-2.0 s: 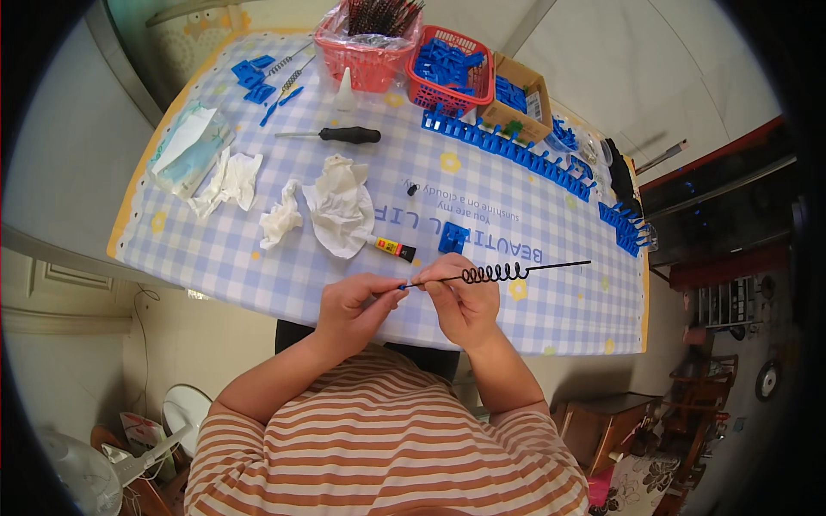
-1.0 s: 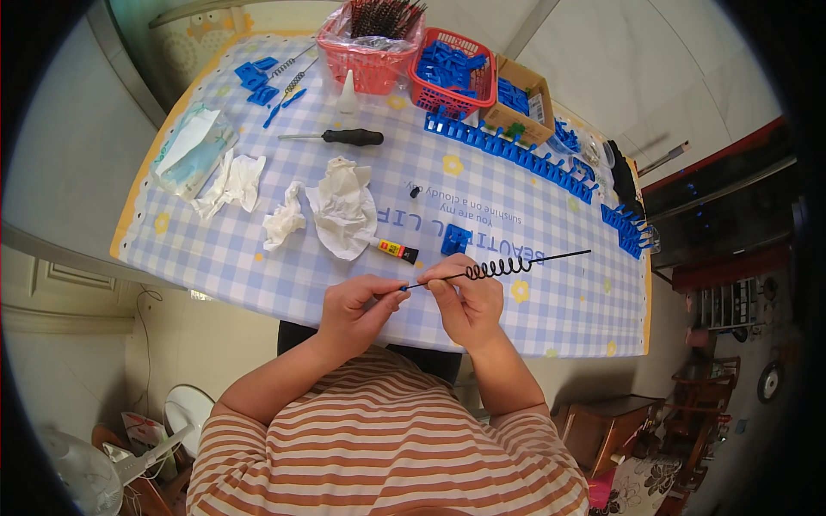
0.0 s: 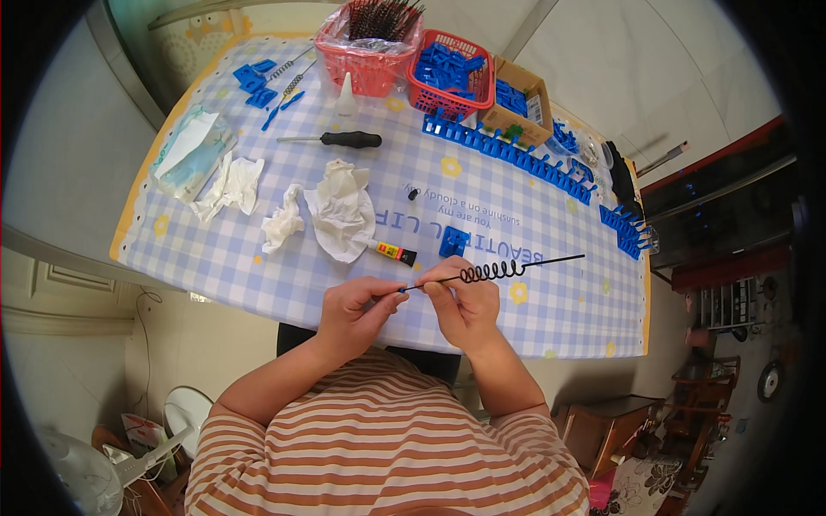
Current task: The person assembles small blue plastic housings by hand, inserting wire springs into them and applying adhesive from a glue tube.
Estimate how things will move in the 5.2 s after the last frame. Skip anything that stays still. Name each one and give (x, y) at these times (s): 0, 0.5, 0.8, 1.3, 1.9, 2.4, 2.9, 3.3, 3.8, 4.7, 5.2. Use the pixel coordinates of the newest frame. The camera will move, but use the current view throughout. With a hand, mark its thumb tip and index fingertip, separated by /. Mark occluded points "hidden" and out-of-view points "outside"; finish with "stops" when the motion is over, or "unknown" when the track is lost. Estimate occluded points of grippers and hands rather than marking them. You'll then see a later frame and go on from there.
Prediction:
black coiled wire spring with blue tip: (492, 271) (492, 273) (492, 272) (489, 271) (492, 269) (493, 268) (496, 266) (502, 259) (508, 261) (539, 251) (571, 251)
left hand: (399, 297)/(402, 288) (399, 297)/(402, 288) (398, 297)/(402, 287) (399, 298)/(402, 288) (392, 298)/(401, 288) (401, 300)/(403, 287) (399, 299)/(403, 287) (403, 301)/(404, 287) (404, 300)/(406, 285) (389, 295)/(388, 306) (400, 302)/(390, 303)
right hand: (424, 282)/(424, 278) (427, 280)/(424, 280) (426, 280)/(425, 280) (427, 280)/(424, 279) (425, 282)/(423, 279) (425, 282)/(424, 279) (425, 281)/(426, 278) (430, 278)/(432, 279) (434, 278)/(434, 280) (494, 270)/(476, 262) (526, 259)/(513, 252)

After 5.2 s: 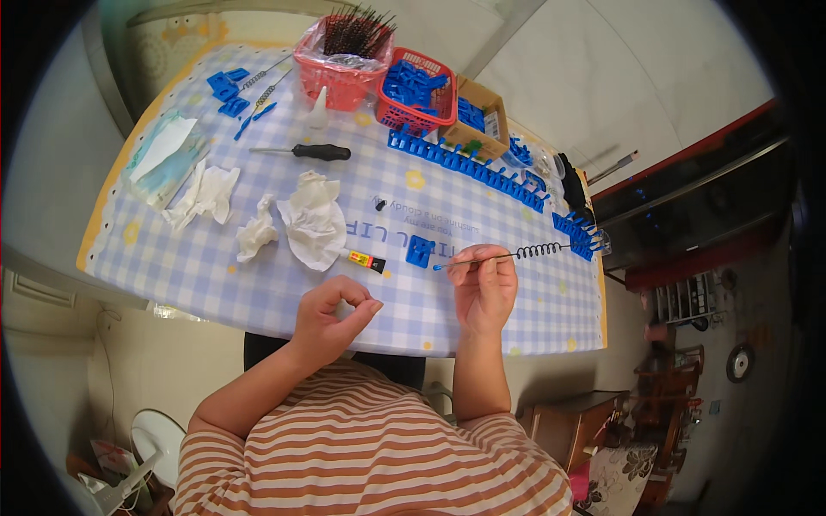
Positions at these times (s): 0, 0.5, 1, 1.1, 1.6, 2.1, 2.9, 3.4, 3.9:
black coiled wire spring with blue tip: (532, 252) (507, 272) (498, 275) (497, 272) (487, 263) (480, 255) (403, 252) stops
left hand: (373, 307)/(364, 308) (398, 313)/(393, 281) (386, 301)/(386, 276) (384, 298)/(387, 276) (371, 292)/(374, 281) (381, 307)/(385, 298) (364, 300)/(367, 295) stops
right hand: (491, 260)/(479, 254) (461, 287)/(445, 282) (445, 292)/(430, 287) (443, 290)/(429, 285) (439, 281)/(429, 281) (423, 279)/(418, 281) (392, 282)/(404, 282) stops

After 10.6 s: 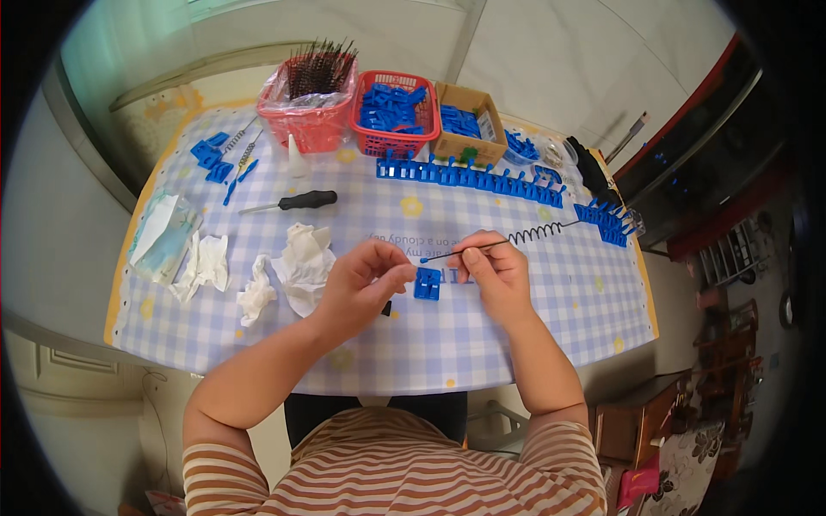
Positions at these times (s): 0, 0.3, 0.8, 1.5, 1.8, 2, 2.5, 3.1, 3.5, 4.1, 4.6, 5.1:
black coiled wire spring with blue tip: (527, 236) (521, 235) (528, 229) (520, 220) (521, 227) (523, 228) (520, 232) (517, 239) (515, 242) stops
left hand: (408, 268)/(405, 270) (397, 260)/(392, 274) (407, 269)/(406, 255) (386, 238)/(397, 253) (390, 246)/(397, 252) (392, 256)/(396, 253) (395, 262)/(400, 262) (412, 283)/(417, 263) (412, 281)/(414, 272) stops
right hand: (470, 251)/(460, 245) (462, 251)/(450, 248) (466, 244)/(458, 248) (459, 240)/(451, 245) (459, 247)/(452, 250) (461, 245)/(453, 249) (458, 254)/(450, 259) (450, 262)/(445, 262) (446, 262)/(444, 263) stops

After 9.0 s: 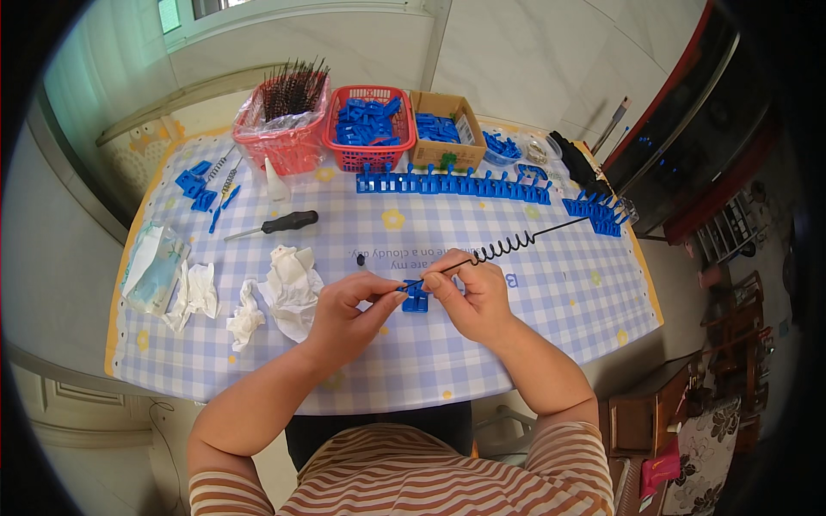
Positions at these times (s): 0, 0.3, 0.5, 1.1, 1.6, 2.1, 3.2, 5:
left hand: (398, 299)/(400, 292) (401, 300)/(402, 289) (402, 299)/(404, 288) (401, 298)/(402, 290) (400, 296)/(399, 288) (398, 297)/(397, 289) (399, 300)/(398, 291) (390, 214)/(398, 199)

